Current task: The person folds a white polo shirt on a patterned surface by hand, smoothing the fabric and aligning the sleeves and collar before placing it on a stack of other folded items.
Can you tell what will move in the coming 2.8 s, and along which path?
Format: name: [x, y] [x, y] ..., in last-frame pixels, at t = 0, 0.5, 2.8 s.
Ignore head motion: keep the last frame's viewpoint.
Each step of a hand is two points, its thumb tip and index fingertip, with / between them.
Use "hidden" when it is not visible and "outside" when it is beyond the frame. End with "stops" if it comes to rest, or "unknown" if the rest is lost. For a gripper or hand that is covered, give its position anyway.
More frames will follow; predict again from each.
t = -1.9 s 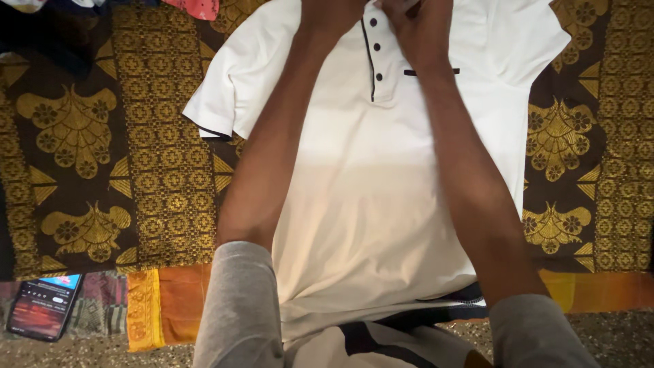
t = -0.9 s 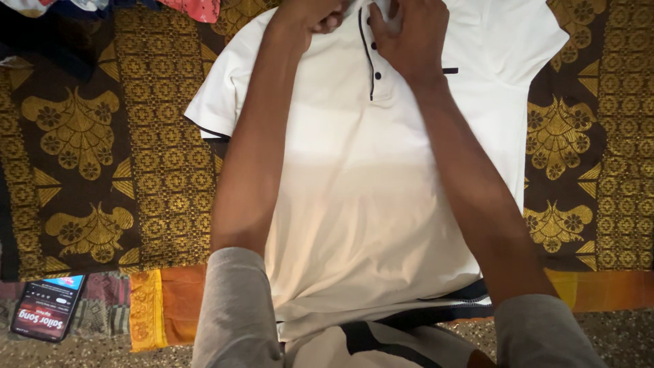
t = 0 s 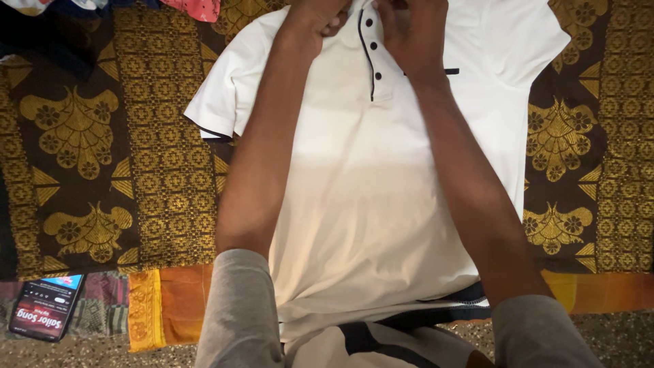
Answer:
left hand: outside/[338, 8] outside/[352, 2] [366, 5]/[344, 21]
right hand: [380, 2]/outside [374, 11]/[391, 2] outside/[393, 7]

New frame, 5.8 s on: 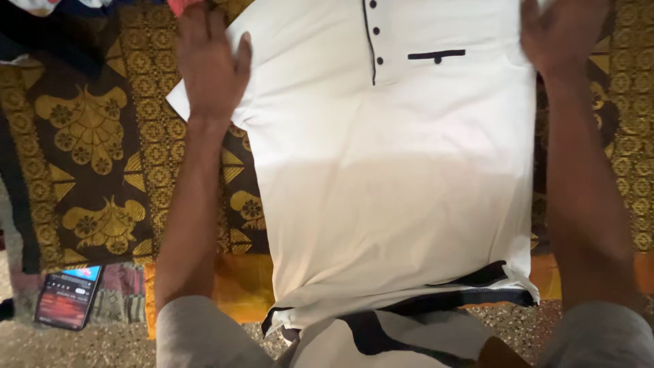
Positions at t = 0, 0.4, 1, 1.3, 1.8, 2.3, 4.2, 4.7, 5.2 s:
left hand: [242, 37]/[220, 16] [236, 56]/[216, 43] [275, 73]/[272, 45] [368, 99]/[384, 73] [389, 117]/[398, 89] [437, 112]/[438, 89] [490, 40]/[504, 3] unknown
right hand: [532, 4]/outside [502, 24]/outside [446, 80]/[457, 51] [446, 106]/[445, 94] [470, 129]/[473, 104] [446, 117]/[461, 80] unknown

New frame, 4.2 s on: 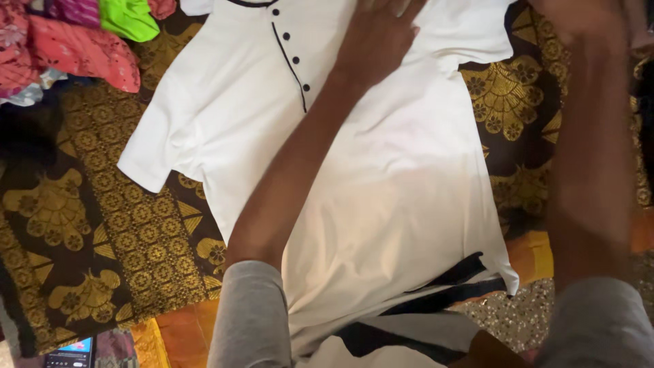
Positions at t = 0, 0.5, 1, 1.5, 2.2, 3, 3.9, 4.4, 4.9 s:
white polo shirt with dark trim: [353, 153] [348, 157] [344, 161] [343, 156] [356, 159] [348, 161] [343, 164] [334, 167] [334, 171]

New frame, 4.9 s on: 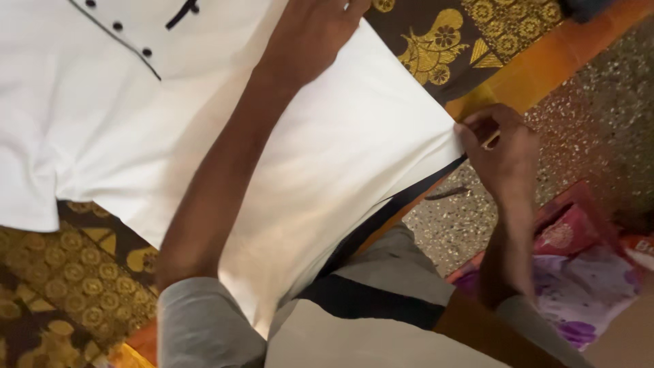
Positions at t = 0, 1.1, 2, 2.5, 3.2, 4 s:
white polo shirt with dark trim: [223, 114] [216, 158] [221, 159] [233, 153] [230, 151] [139, 186]
left hand: [354, 28]/[360, 0] [275, 247]/[279, 228] [262, 250]/[260, 237] [290, 267]/[280, 254] [288, 287]/[281, 265] [213, 311]/[176, 300]
right hand: [462, 127]/[472, 120] [395, 168]/[392, 157] [395, 145]/[393, 144] [402, 167]/[393, 153] [399, 183]/[384, 161] [248, 272]/[233, 275]

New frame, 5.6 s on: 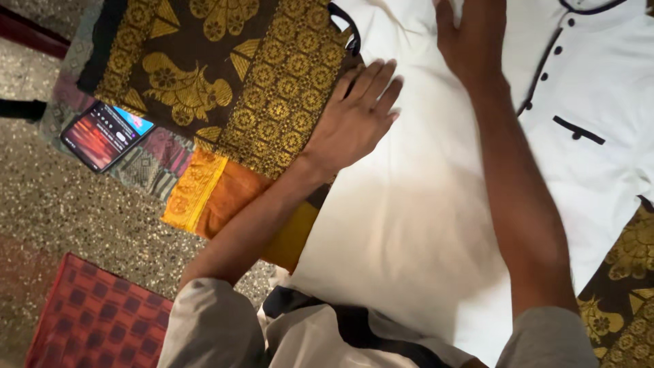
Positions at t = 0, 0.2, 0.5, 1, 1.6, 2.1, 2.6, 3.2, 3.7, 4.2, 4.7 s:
white polo shirt with dark trim: [480, 158] [490, 153] [485, 151] [459, 158] [450, 156] [458, 144] [516, 179] [537, 186] [542, 187] [548, 188] [551, 191]
left hand: [395, 111]/[395, 78] [391, 109]/[392, 79] [386, 103]/[389, 70] [377, 101]/[377, 64] [377, 61]/[364, 35] [359, 37]/[344, 25] [427, 74]/[434, 43] [558, 57]/[567, 11] unknown

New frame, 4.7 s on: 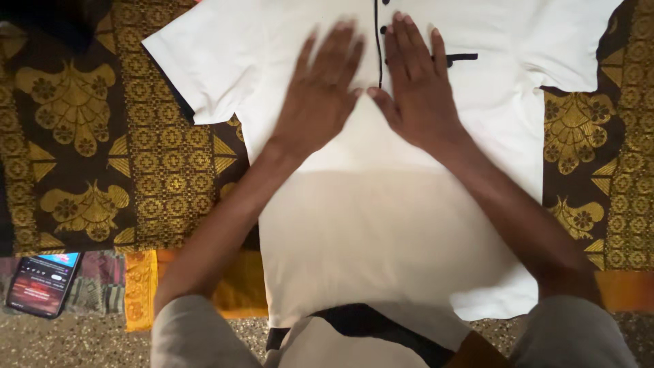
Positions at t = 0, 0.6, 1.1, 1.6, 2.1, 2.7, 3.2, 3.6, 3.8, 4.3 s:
white polo shirt with dark trim: [392, 141] [393, 140] [396, 143] [388, 154] [384, 149] [383, 152] stops
left hand: [358, 90]/[357, 41] [387, 50]/outside [367, 98]/[360, 45] [295, 187]/[278, 145] [287, 264]/[267, 261] [273, 275]/[264, 280] [241, 195]/[227, 184] [256, 188]/[239, 166] [264, 190]/[246, 173] [260, 186]/[254, 179]
right hand: [373, 89]/[392, 35] [357, 171]/[366, 120] [452, 108]/[474, 60] [477, 163]/[500, 127] [489, 244]/[527, 239] [512, 268]/[524, 266] [505, 178]/[537, 156] [505, 170]/[517, 169] stops

